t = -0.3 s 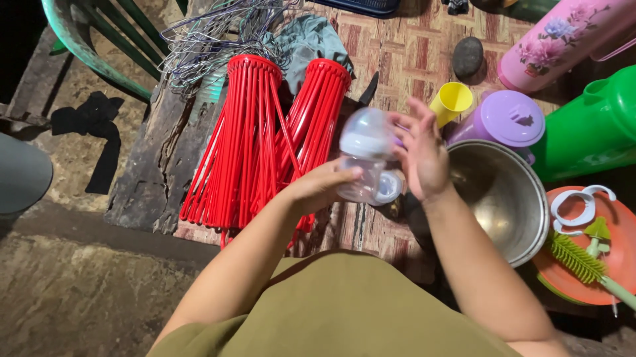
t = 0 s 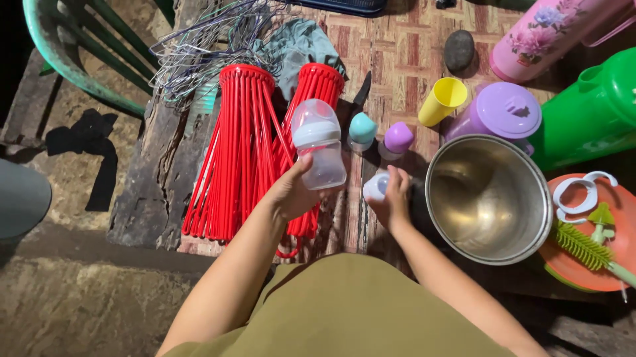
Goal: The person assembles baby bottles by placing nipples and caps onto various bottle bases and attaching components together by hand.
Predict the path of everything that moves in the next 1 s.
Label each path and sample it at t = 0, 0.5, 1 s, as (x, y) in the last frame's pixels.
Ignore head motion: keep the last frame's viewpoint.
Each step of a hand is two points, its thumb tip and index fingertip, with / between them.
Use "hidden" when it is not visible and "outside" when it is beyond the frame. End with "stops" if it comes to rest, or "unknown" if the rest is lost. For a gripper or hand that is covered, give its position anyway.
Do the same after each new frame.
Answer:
clear plastic bottle cap: (378, 187) (384, 172) (374, 189)
right hand: (366, 199)/(391, 168) (365, 186)/(396, 157) (363, 194)/(389, 163)

